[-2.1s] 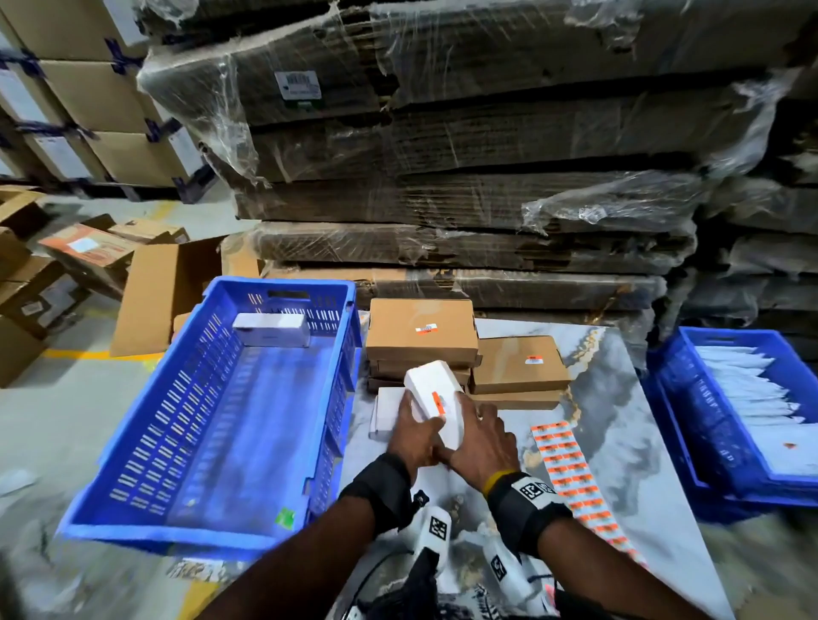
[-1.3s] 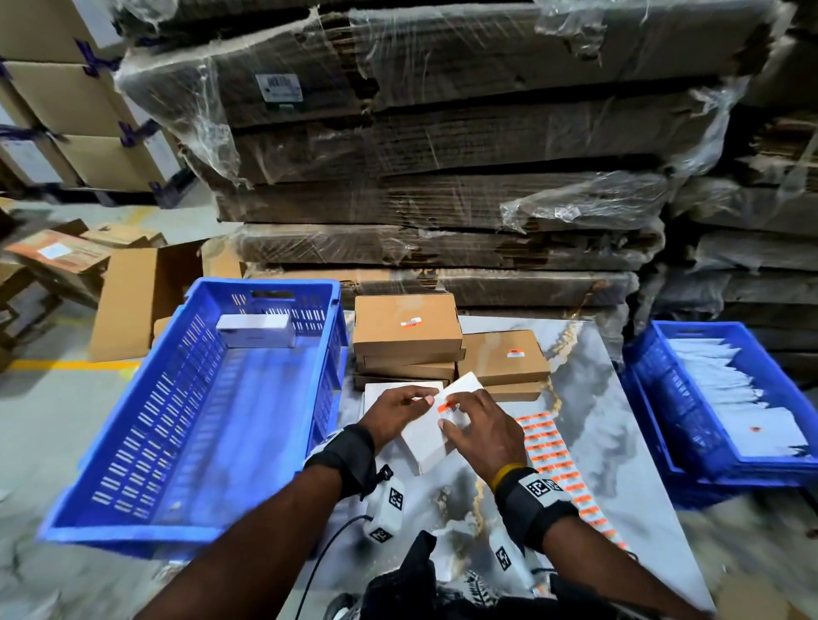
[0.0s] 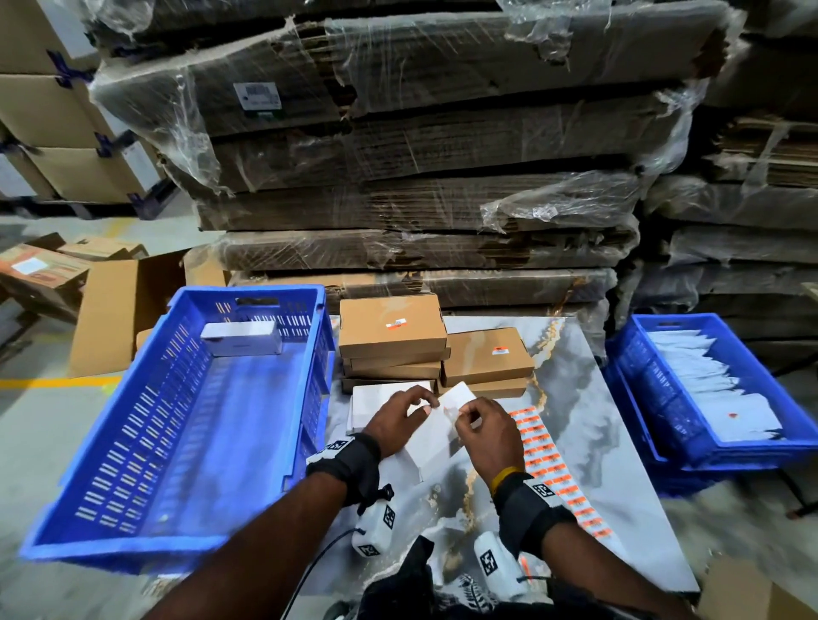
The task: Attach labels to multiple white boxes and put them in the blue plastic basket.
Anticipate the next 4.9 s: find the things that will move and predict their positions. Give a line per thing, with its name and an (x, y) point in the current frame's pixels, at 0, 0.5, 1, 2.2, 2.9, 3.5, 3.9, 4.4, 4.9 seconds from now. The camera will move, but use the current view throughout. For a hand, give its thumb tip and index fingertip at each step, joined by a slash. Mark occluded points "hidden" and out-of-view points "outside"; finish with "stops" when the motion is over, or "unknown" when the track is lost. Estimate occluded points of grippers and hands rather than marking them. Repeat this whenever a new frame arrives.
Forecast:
small white box: (437, 431) (456, 427) (462, 435) (474, 518) (470, 522) (468, 517) (463, 522) (466, 521) (464, 497)
orange and white label: (458, 413) (459, 404) (465, 420) (518, 558) (512, 561) (507, 564) (508, 569) (514, 570) (514, 578)
left hand: (428, 407)/(436, 409) (458, 395)/(456, 415) (462, 418)/(461, 423) (470, 497)/(466, 465) (461, 503)/(457, 471) (460, 497)/(456, 466) (457, 505)/(454, 471) (462, 504)/(459, 472) (459, 491)/(457, 457)
right hand: (460, 414)/(462, 417) (466, 419)/(470, 413) (473, 428)/(475, 421) (527, 551)/(535, 564) (529, 567)/(534, 556) (505, 567)/(516, 566) (504, 583)/(515, 591) (505, 581)/(517, 592) (540, 512)/(552, 531)

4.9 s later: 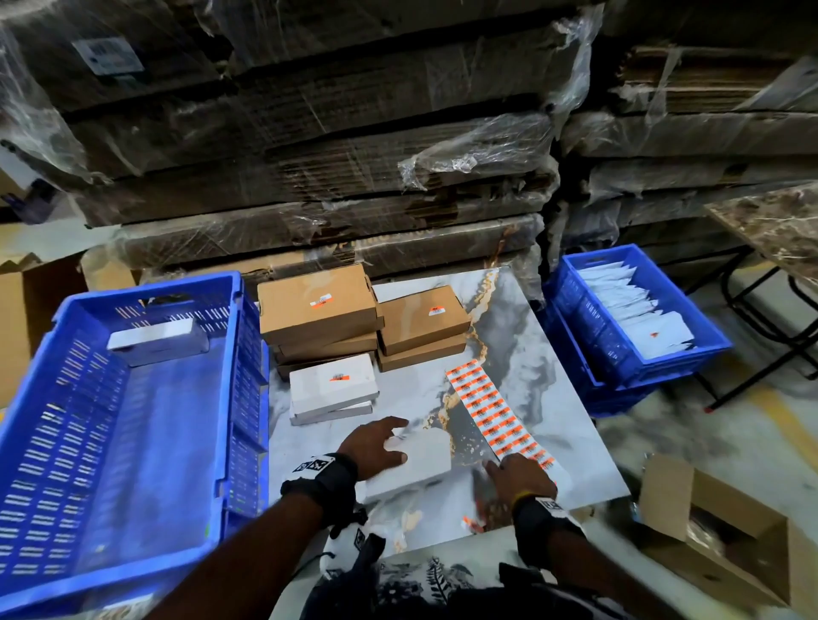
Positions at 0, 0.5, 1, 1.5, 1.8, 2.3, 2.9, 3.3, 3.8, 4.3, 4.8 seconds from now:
roll strip of orange labels: (493, 415) (499, 422) (489, 400) (442, 389) (428, 353) (426, 341) (419, 342) (418, 347) (424, 348) (424, 356) (421, 359)
left hand: (406, 456)/(402, 423) (391, 446)/(395, 424) (381, 447)/(387, 429) (400, 396)/(397, 390) (424, 364)/(420, 327) (419, 339)/(425, 306) (424, 332)/(428, 313) (426, 332)/(430, 311) (424, 337)/(434, 287) (422, 344)/(431, 295) (426, 340)/(423, 289)
right hand: (487, 458)/(500, 472) (535, 468)/(549, 438) (517, 427)/(504, 402) (458, 382)/(450, 357) (443, 350)/(438, 328) (431, 340)/(429, 320) (432, 330)/(435, 323) (432, 335)/(438, 329) (431, 332)/(425, 320) (427, 337)/(427, 329) (434, 339)/(427, 326)

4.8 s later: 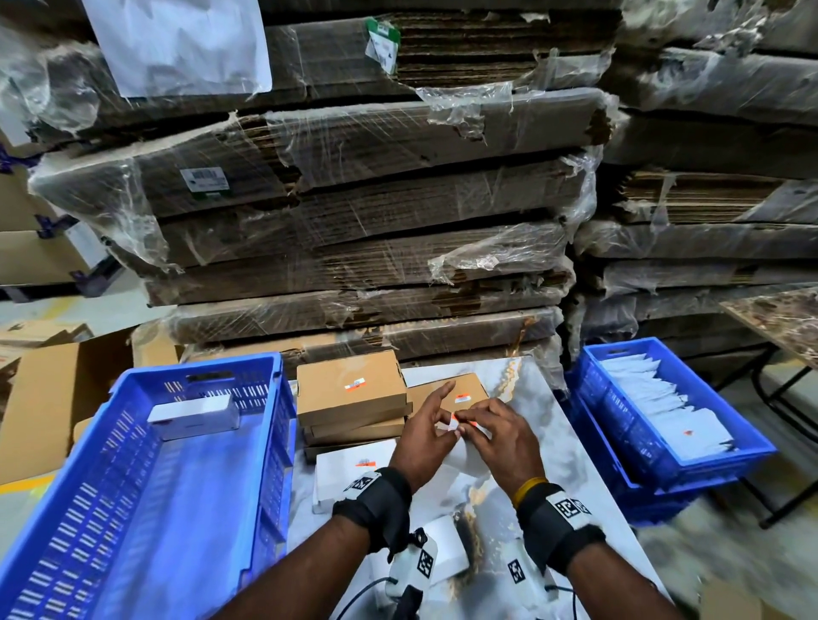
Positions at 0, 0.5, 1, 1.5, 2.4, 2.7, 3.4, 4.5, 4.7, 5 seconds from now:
roll strip of orange labels: (456, 450) (460, 450) (461, 457) (462, 456) (464, 459) (465, 460) (487, 455) (514, 490) (501, 486) (486, 469)
orange and white label: (456, 422) (459, 424) (461, 426) (462, 425) hidden hidden (499, 423) (524, 454) (511, 464) (470, 477)
left hand: (458, 429)/(456, 379) (453, 424)/(452, 371) (450, 427)/(466, 377) (456, 427)/(463, 373) (456, 433)/(463, 378) (456, 431)/(463, 379) (463, 439)/(487, 415) (484, 489)/(499, 475) (481, 471)/(487, 480) (456, 463)/(468, 487)
right hand: (465, 428)/(458, 416) (463, 428)/(458, 418) (463, 432)/(466, 423) (466, 427)/(462, 423) (468, 430)/(466, 427) (472, 425)/(468, 423) (512, 424)/(507, 425) (527, 459)/(528, 463) (511, 462)/(513, 467) (474, 474)/(473, 477)

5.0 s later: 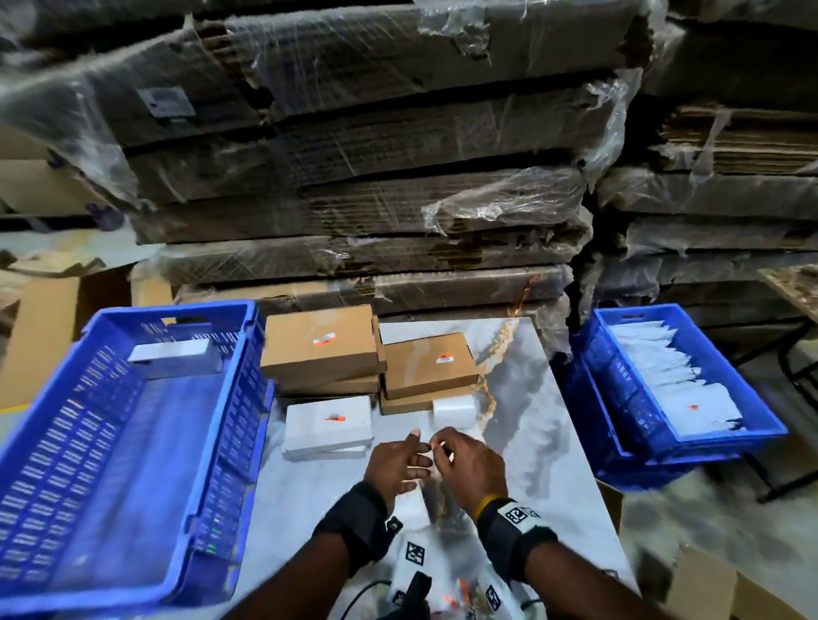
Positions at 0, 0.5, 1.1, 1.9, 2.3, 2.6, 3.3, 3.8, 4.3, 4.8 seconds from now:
small white box: (396, 509) (396, 509) (396, 509) (374, 511) (385, 514) (386, 511) (373, 516) stops
orange and white label: (432, 444) (376, 448) (365, 465) (392, 468) (392, 484) (394, 486) (371, 495) (370, 499) (375, 499) (378, 497)
left hand: (419, 428)/(431, 452) (365, 448)/(371, 454) (353, 464)/(354, 473) (346, 497)/(340, 487) (373, 536)/(365, 477) (366, 547)/(353, 482) (354, 542)/(349, 484) stops
right hand: (436, 442)/(436, 443) (386, 456)/(380, 449) (377, 464)/(378, 471) (398, 465)/(404, 476) (403, 481)/(408, 488) (403, 485)/(408, 489) (371, 494)/(381, 495) (366, 494)/(383, 491) (364, 491)/(398, 481) (388, 483)/(397, 480)

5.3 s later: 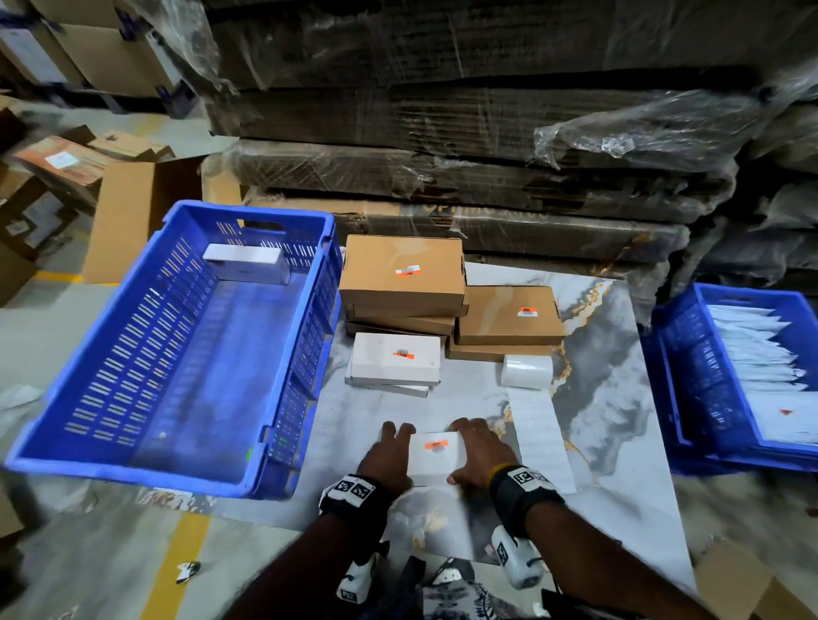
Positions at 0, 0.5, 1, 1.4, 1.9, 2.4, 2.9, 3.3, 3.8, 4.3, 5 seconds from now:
small white box: (436, 458) (439, 416) (310, 314) (226, 297) (233, 288) (248, 278) (245, 277) stops
orange and white label: (436, 445) (435, 407) (297, 312) (214, 299) (221, 290) (233, 282) hidden hidden hidden hidden hidden
left hand: (406, 483)/(413, 434) (405, 443)/(407, 382) (280, 333)/(253, 280) (191, 315)/(172, 293) (201, 295)/(198, 281) (247, 293)/(242, 290) (212, 287)/(191, 265) (208, 287)/(200, 270) (225, 266)/(232, 254) (349, 281)/(362, 273) (372, 358)/(356, 334)
right hand: (450, 483)/(451, 432) (461, 416)/(456, 387) (340, 314)/(335, 284) (246, 297)/(251, 266) (245, 288)/(252, 267) (268, 285)/(264, 261) (262, 287)/(266, 247) (258, 283)/(264, 242) (262, 241)/(260, 232) (388, 276)/(376, 267) (412, 374)/(430, 344)

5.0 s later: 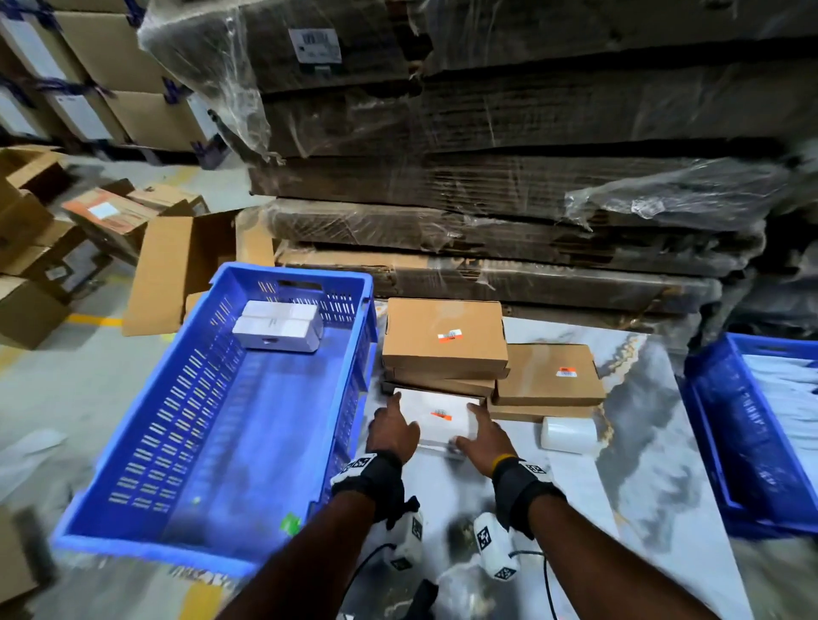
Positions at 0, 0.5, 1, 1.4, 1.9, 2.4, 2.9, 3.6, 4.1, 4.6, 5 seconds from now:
small white box: (436, 417) (439, 436) (447, 422) (448, 405) (458, 397) (463, 400) stops
left hand: (413, 422)/(395, 395) (410, 434)/(391, 425) (432, 412)/(416, 396) (432, 396)/(418, 377) (440, 390)/(420, 374) (450, 391)/(425, 373) (449, 391)/(425, 375) (457, 397)/(428, 378) stops
right hand: (453, 439)/(469, 405) (466, 450)/(482, 429) (480, 436)/(497, 402) (484, 410)/(486, 387) (489, 405)/(491, 393) (494, 402)/(495, 401) (501, 400)/(494, 395) (504, 402)/(504, 394) (504, 402)/(503, 396) (503, 401)/(500, 399) (505, 398)/(500, 380)

